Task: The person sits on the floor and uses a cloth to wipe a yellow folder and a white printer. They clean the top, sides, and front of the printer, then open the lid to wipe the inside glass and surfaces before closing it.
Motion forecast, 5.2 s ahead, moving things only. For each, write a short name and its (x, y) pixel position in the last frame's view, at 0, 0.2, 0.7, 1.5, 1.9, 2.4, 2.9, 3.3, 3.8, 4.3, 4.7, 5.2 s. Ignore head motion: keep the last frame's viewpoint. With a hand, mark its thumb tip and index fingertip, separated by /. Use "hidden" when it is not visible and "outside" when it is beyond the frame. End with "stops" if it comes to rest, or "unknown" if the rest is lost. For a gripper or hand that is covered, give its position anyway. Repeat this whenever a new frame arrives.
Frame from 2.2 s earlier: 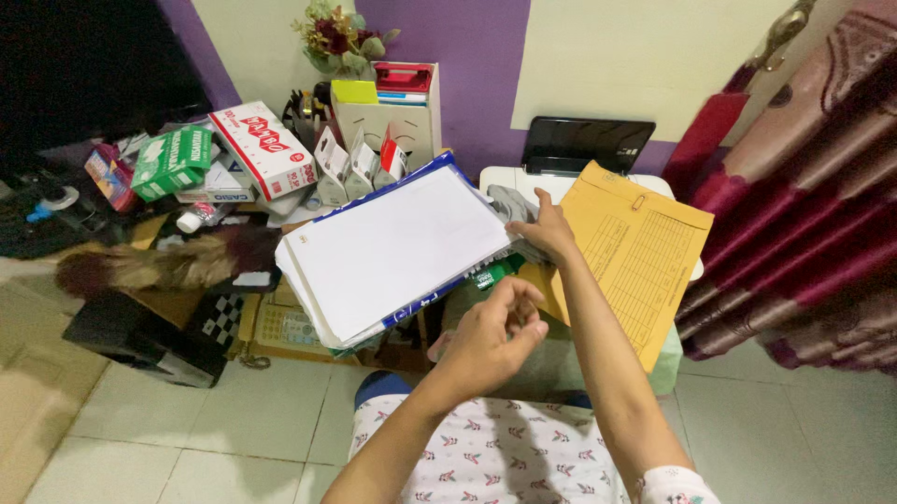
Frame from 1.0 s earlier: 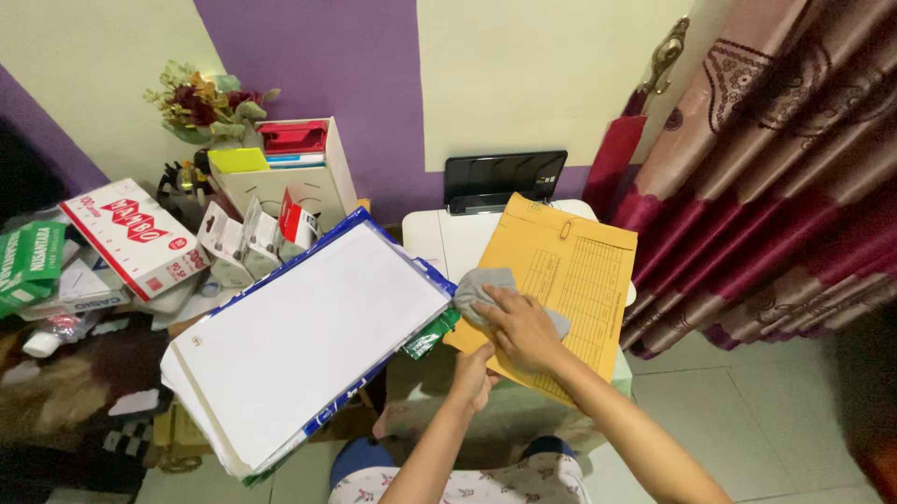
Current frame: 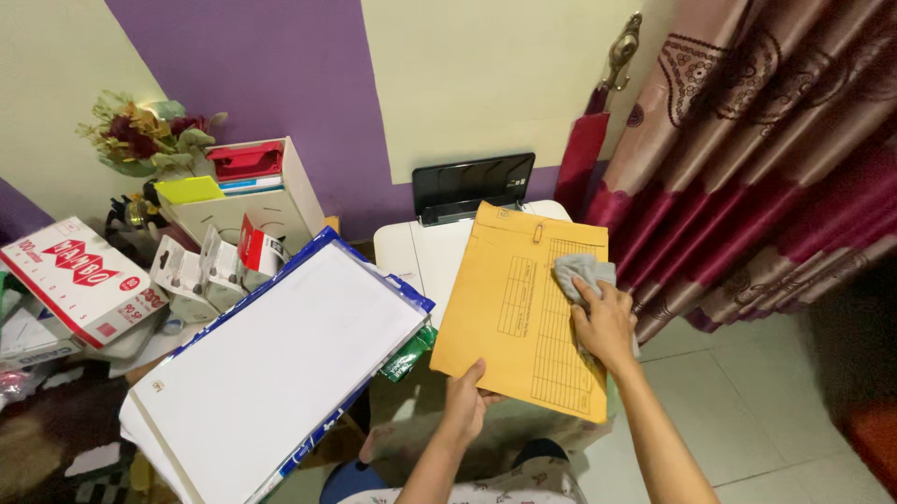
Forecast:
yellow envelope folder: (526, 305) (536, 319) (545, 326) (538, 327) (541, 317) (543, 318) (538, 319) (546, 323) (568, 333) (557, 272) (565, 280) (574, 291)
gray cleaning cloth: (586, 283) (604, 300) (600, 243) (579, 239) (519, 312) (481, 344) (624, 378) (639, 385) (579, 414) (569, 302) (623, 228) (618, 240)
left hand: (481, 360)/(491, 355) (492, 379)/(508, 374) (488, 357)/(458, 311) (486, 357)/(469, 319) (481, 358)/(464, 321) (463, 349)/(482, 338) (474, 361)/(467, 332) (545, 445)/(552, 372) (543, 406)/(573, 378) (512, 382)/(520, 334) (496, 410)/(528, 358) (500, 423)/(536, 397)
right hand: (575, 312)/(576, 282) (592, 314)/(603, 282) (596, 266)/(595, 234) (577, 250)/(568, 229) (515, 342)/(503, 313) (474, 385)/(464, 351) (608, 387)/(637, 357) (638, 373)/(630, 355) (613, 382)/(605, 357) (549, 342)/(560, 299) (599, 268)/(607, 237) (596, 233)/(591, 205)

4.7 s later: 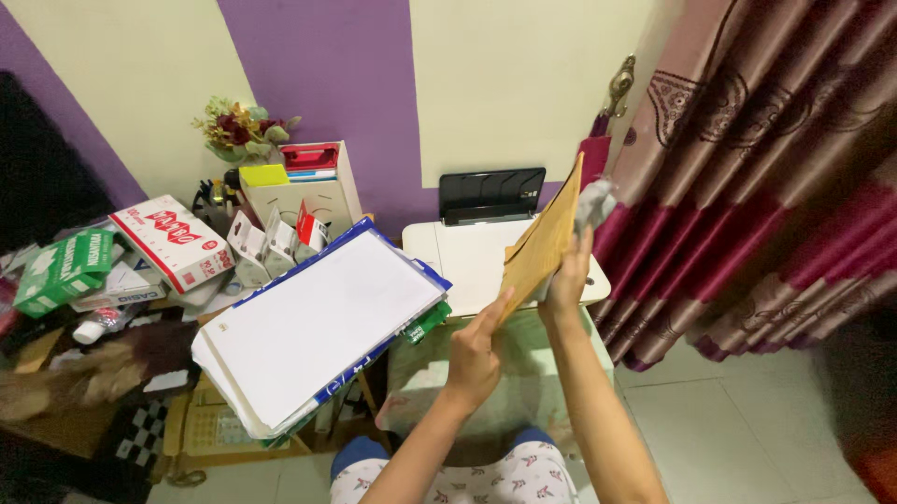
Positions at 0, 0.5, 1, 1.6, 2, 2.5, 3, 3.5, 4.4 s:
yellow envelope folder: (547, 245) (558, 254) (516, 305) (355, 309) (352, 316) (342, 320) (349, 315) (349, 323) (325, 330)
gray cleaning cloth: (594, 207) (594, 222) (593, 234) (436, 245) (433, 262) (451, 265) (443, 311) (434, 306) (425, 305)
stack of white paper in blue wrapper: (320, 329) (320, 329) (320, 329) (320, 329) (320, 329) (320, 329) (287, 261) (280, 269) (272, 270)
left hand: (486, 335)/(509, 286) (488, 339)/(513, 309) (400, 365)/(405, 350) (209, 378)/(217, 362) (209, 383)/(226, 365) (186, 374)/(166, 359) (235, 371)/(247, 367) (242, 385)/(247, 380) (201, 377)/(213, 372)
right hand: (574, 237)/(584, 217) (574, 214)/(573, 196) (599, 245)/(577, 228) (427, 273)/(428, 244) (421, 278)/(428, 248) (438, 259)/(453, 245) (424, 294)/(441, 281) (416, 295)/(440, 279) (396, 321)/(425, 298)

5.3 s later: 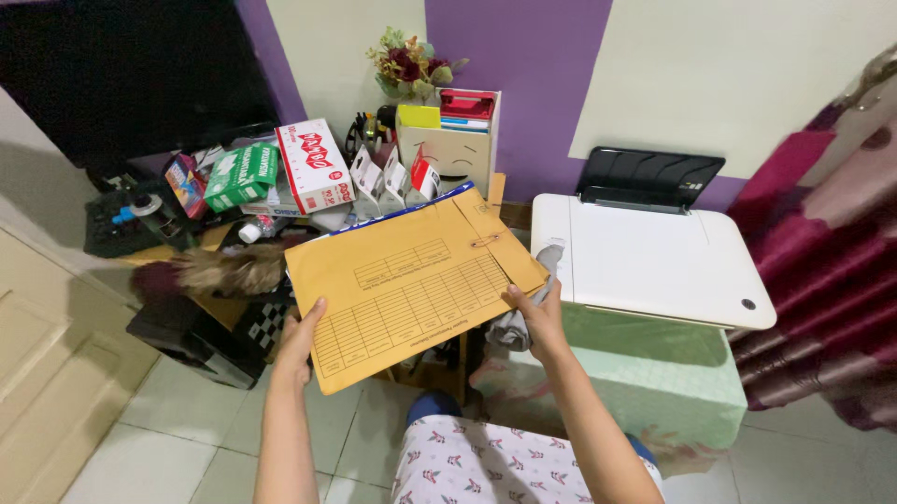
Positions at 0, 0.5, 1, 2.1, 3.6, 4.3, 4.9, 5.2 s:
gray cleaning cloth: (533, 297) (668, 266) (662, 266) (772, 289) (779, 276) (743, 282) (600, 236) (630, 242)
white printer: (648, 256) (648, 256) (648, 256) (651, 278) (675, 275) stops
left hand: (323, 302)/(318, 306) (363, 278)/(306, 259) (615, 320)/(605, 283) (517, 273)/(530, 267) (589, 342)/(547, 326) (612, 298)/(593, 264) (610, 296)/(587, 261) (611, 294)/(587, 260)
right hand: (513, 287)/(536, 271) (650, 285)/(669, 266) (643, 283)/(649, 262) (760, 250)/(726, 244) (774, 270)/(777, 246) (714, 270)/(729, 251) (580, 236)/(583, 219) (610, 246)/(610, 228)

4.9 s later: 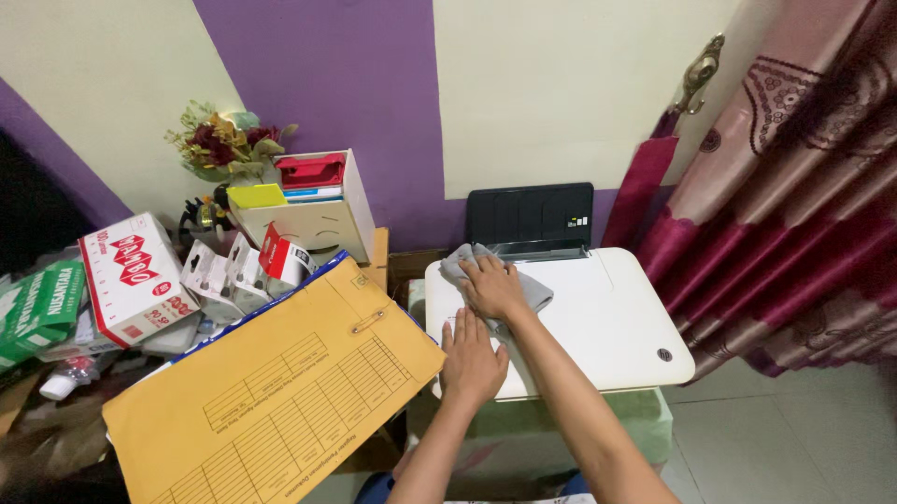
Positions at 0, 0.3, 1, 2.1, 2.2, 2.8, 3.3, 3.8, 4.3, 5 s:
gray cleaning cloth: (484, 277) (514, 277) (522, 289) (619, 282) (620, 279) (626, 302) (603, 352) (491, 327) (480, 327) (441, 273)
left hand: (502, 347)/(473, 312) (503, 346)/(472, 312) (503, 349)/(473, 313) (505, 352)/(473, 317) (507, 354)/(474, 319) (498, 353)/(465, 318) (489, 354)/(482, 334) (438, 335)/(427, 312) (409, 317)/(390, 289) (410, 318)/(391, 291)
right hand: (463, 283)/(464, 262) (495, 286)/(493, 265) (498, 297)/(502, 274) (593, 283)/(598, 258) (594, 278)/(597, 255) (605, 313)/(605, 283) (571, 363)/(582, 329) (457, 338)/(449, 307) (449, 345)/(436, 317) (413, 287)/(409, 269)

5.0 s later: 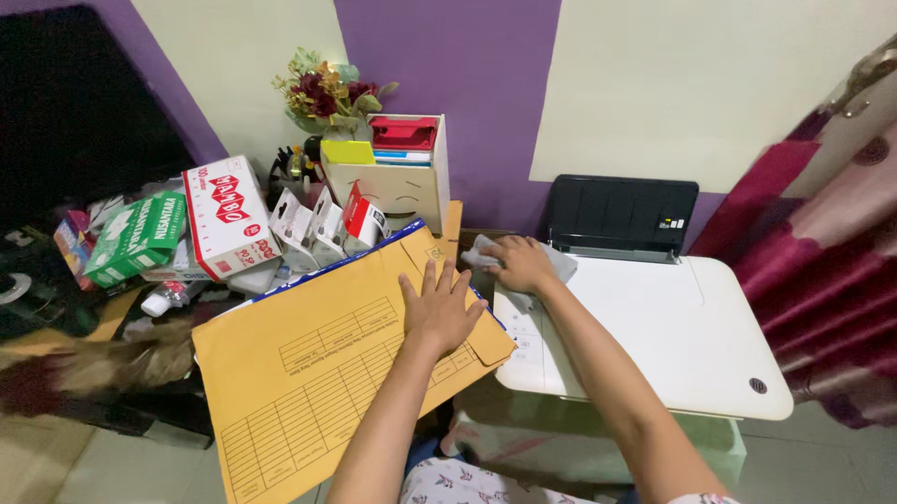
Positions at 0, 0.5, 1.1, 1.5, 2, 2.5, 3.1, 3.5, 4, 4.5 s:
gray cleaning cloth: (516, 260) (523, 288) (617, 360) (597, 396) (746, 413) (732, 432) (659, 473) (656, 473) (651, 483) (734, 479)
left hand: (482, 302)/(464, 270) (477, 300)/(463, 267) (483, 319)/(468, 281) (552, 377)/(563, 342) (570, 407)/(571, 376) (562, 425)/(558, 420) (561, 394)/(516, 386) (561, 397)/(539, 392) (559, 412)/(541, 392) (543, 439)/(521, 410)
right hand: (485, 270)/(482, 250) (484, 299)/(485, 281) (575, 369)/(585, 333) (536, 421)/(540, 389) (702, 445)/(732, 403) (688, 456)/(723, 424) (691, 415)/(712, 427) (695, 419)/(708, 420) (692, 438)/(699, 430) (722, 501)/(742, 481)

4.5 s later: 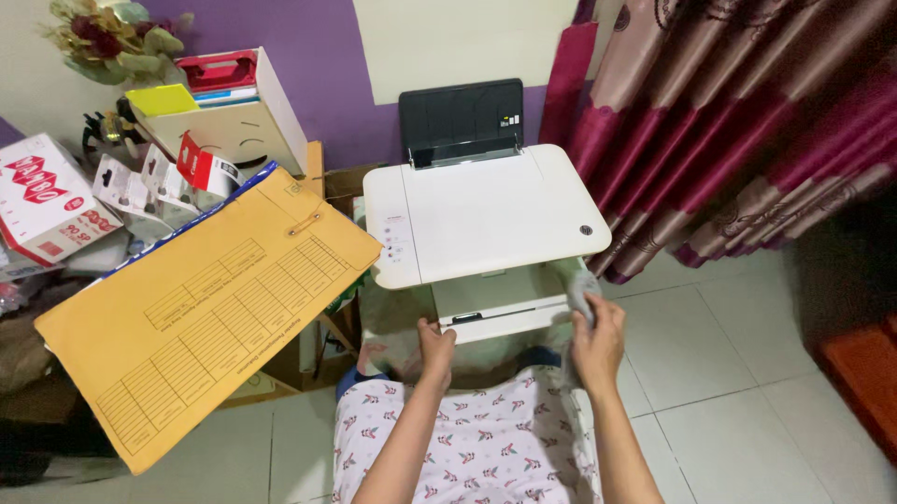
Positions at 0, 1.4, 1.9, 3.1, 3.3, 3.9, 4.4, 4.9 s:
gray cleaning cloth: (582, 298) (532, 304) (511, 303) (581, 327) (552, 327) (606, 328) (580, 303) (549, 316)
left hand: (451, 333)/(430, 317) (447, 326)/(434, 317) (459, 334)/(444, 309) (462, 350)/(449, 311) (462, 348)/(448, 309) (470, 351)/(447, 311) (474, 331)/(476, 299) (472, 328)/(476, 298)
right hand: (577, 317)/(587, 298) (478, 276)/(484, 272) (494, 324)/(490, 305) (567, 334)/(558, 309) (534, 340)/(526, 318) (594, 330)/(589, 305) (531, 275)/(537, 265) (535, 333)/(527, 308)

